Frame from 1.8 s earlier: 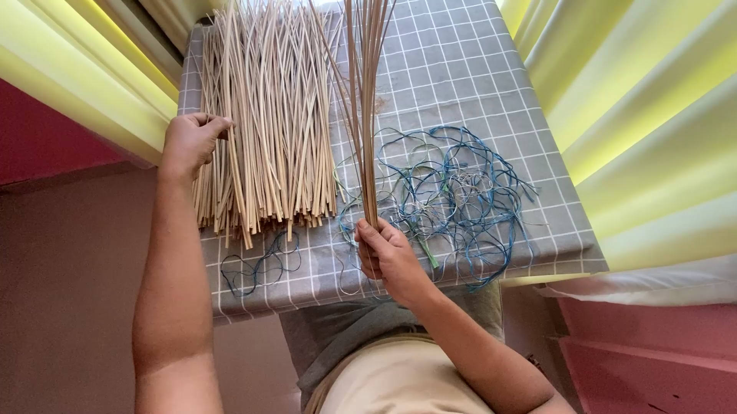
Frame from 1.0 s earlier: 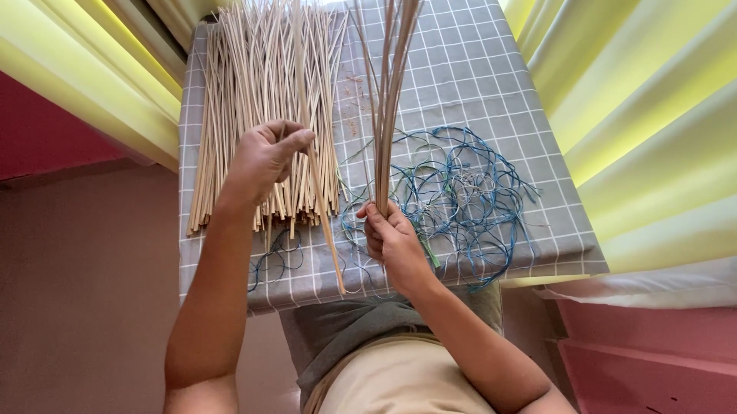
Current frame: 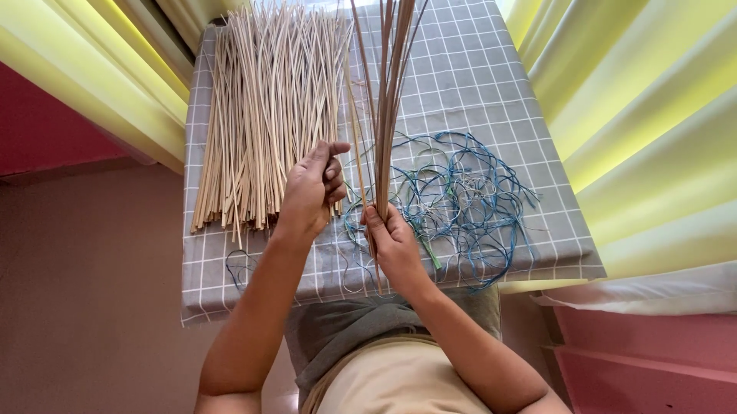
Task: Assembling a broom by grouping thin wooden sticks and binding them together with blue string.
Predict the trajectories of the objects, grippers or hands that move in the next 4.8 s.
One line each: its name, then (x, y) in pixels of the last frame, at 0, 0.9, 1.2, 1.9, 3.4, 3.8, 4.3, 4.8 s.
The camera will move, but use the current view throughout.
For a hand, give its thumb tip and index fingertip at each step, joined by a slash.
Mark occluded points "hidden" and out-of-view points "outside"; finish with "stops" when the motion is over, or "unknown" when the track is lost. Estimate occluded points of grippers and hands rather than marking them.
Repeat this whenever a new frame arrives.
bundle of thin wooden sticks: (386, 115) (416, 122) (405, 121) (403, 119) (390, 116) (399, 114) (390, 120) (371, 122)
thin wooden stick: hidden hidden hidden hidden hidden (263, 121) (338, 135) hidden
left hand: (318, 140)/(344, 146) (285, 146)/(283, 151) (276, 144)/(262, 152) (325, 166)/(330, 172) (262, 140)/(255, 147) (266, 126)/(267, 130) (350, 174)/(349, 174) (354, 183)/(351, 181)
right hand: (372, 208)/(364, 222) (388, 206)/(382, 208) (382, 208)/(368, 213) (386, 205)/(367, 213) (377, 212)/(371, 226) (380, 210)/(374, 223) (375, 197)/(367, 209) (365, 199)/(359, 214)

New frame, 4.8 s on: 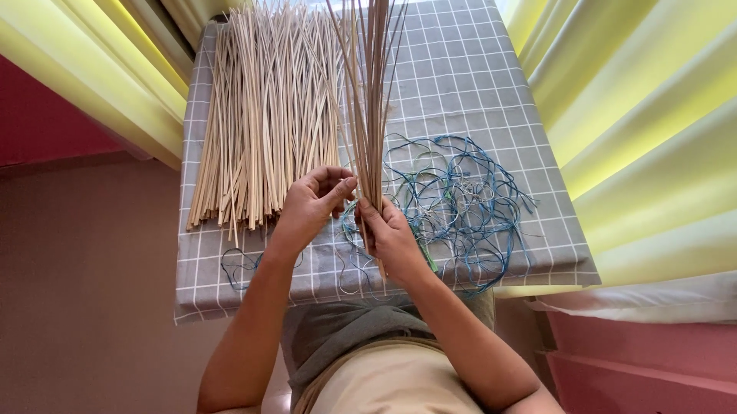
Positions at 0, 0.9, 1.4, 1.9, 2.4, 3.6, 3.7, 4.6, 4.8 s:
bundle of thin wooden sticks: (372, 121) (385, 123) (390, 118) (395, 117) (381, 117) (400, 121) (398, 121) stops
thin wooden stick: hidden hidden (264, 124) (270, 131) (329, 148) hidden hidden hidden hidden
left hand: (354, 181)/(351, 179) (262, 143)/(255, 149) (264, 143)/(265, 141) (276, 150)/(268, 150) (335, 183)/(330, 175) (265, 146)/(257, 151) (265, 147)/(259, 152) (271, 141)/(262, 144) (272, 142)/(264, 148)
right hand: (365, 198)/(358, 212) (370, 206)/(366, 217) (377, 204)/(370, 215) (380, 201)/(370, 210) (370, 197)/(356, 208) (376, 206)/(367, 221) stops

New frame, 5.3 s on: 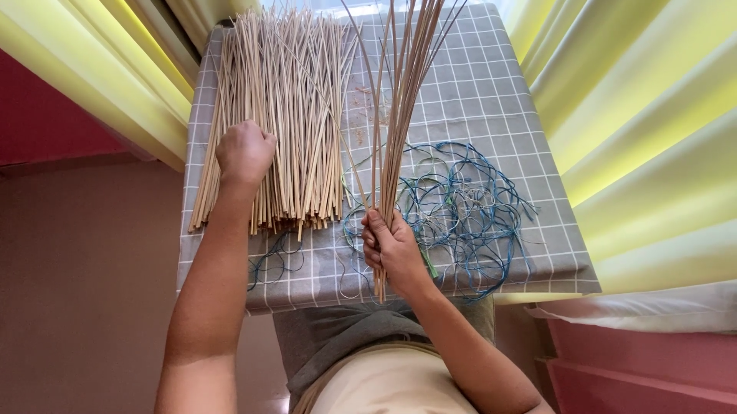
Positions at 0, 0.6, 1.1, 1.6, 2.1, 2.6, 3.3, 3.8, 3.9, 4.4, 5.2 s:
bundle of thin wooden sticks: (397, 127) (398, 126) (408, 126) (412, 130) (407, 126) (404, 127) (403, 126) (401, 129) (399, 129) (384, 126) (396, 128)
thin wooden stick: hidden hidden (254, 118) (373, 156) hidden hidden hidden hidden hidden hidden hidden
thin wooden stick: hidden hidden hidden hidden hidden hidden (234, 140) (342, 162) (350, 163) (368, 151) hidden
left hand: (266, 141)/(262, 150) (270, 135)/(258, 136) (261, 124)/(255, 132) (369, 197)/(367, 194) (228, 149)/(221, 156) (224, 155)/(219, 161) (231, 144)/(228, 150) (344, 190)/(343, 190) (353, 192)/(351, 190) (365, 189)/(364, 189) (280, 162)/(270, 169)

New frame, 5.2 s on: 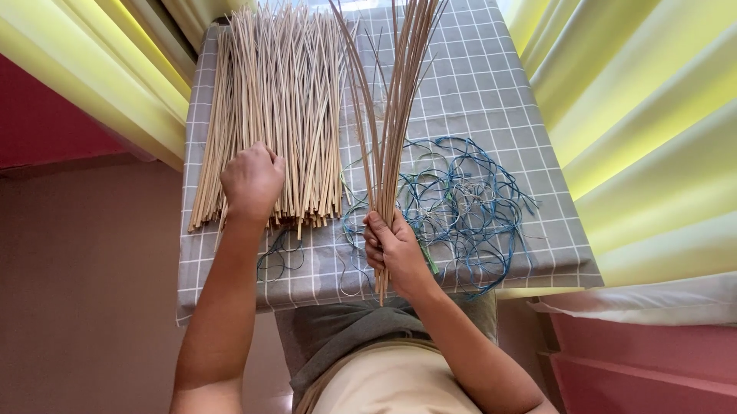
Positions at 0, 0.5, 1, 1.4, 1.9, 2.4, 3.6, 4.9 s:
bundle of thin wooden sticks: (394, 127) (393, 126) (391, 126) (392, 126) (392, 125) (392, 126) (393, 127) (414, 127)
left hand: (280, 162)/(270, 169) (275, 162)/(268, 169) (288, 154)/(280, 160) (286, 154)/(283, 152) (293, 156)/(283, 152) (302, 155)/(291, 158) (297, 150)/(287, 157) (337, 132)/(329, 137)
right hand: (374, 211)/(368, 220) (375, 211)/(369, 220) (374, 210)/(368, 221) (374, 211)/(369, 222) (375, 212)/(369, 221) (374, 211)/(369, 221) (375, 211)/(370, 221) (390, 206)/(384, 217)

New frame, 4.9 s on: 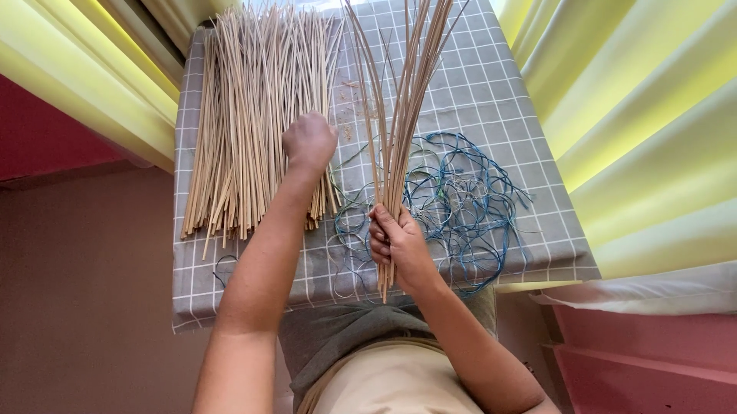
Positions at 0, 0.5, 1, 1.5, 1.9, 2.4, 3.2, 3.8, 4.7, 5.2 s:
bundle of thin wooden sticks: (402, 124) (428, 105) (419, 89) (370, 63) (322, 52) (338, 63) (343, 81) (335, 82) (333, 84) (325, 87)
left hand: (327, 132)/(320, 137) (333, 122)/(339, 129) (372, 134)/(374, 133) (358, 98)/(377, 62) (338, 36)/(341, 86) (367, 78)/(358, 107) (374, 114)/(364, 133) (369, 105)/(354, 138) (368, 110)/(356, 146) (353, 112)/(350, 148)
right hand: (381, 205)/(376, 216) (394, 177)/(388, 187) (385, 155)/(378, 155) (362, 137)/(356, 131) (334, 157)/(334, 142) (344, 166)/(350, 160) (347, 184)/(366, 180) (346, 180)/(362, 181) (348, 182)/(355, 177) (350, 116)/(343, 80)

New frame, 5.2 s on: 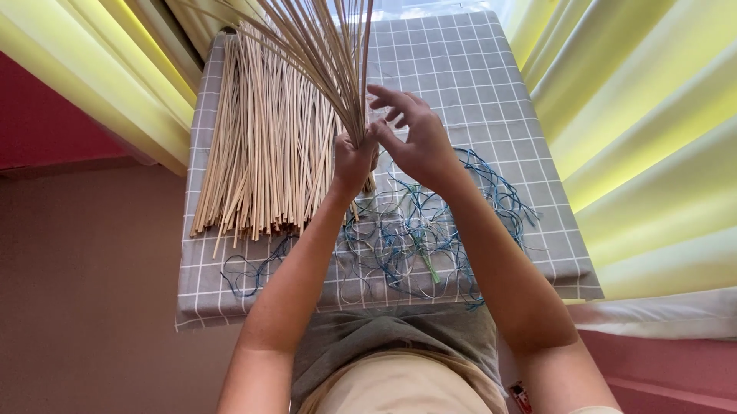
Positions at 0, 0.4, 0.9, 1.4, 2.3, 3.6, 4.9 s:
bundle of thin wooden sticks: (349, 94) (365, 88) (376, 85) (374, 85) (370, 87) (365, 87) (369, 93)
left hand: (374, 120)/(368, 154) (376, 130)/(379, 152) (360, 123)/(380, 151) (378, 129)/(382, 154) (394, 138)/(379, 165) (392, 139)/(379, 164) (392, 141)/(385, 158)
right hand: (374, 123)/(370, 88) (355, 121)/(361, 110) (368, 112)/(368, 106) (365, 112)/(373, 105) (376, 126)/(373, 111) (382, 120)/(370, 110) (379, 125)/(380, 97)

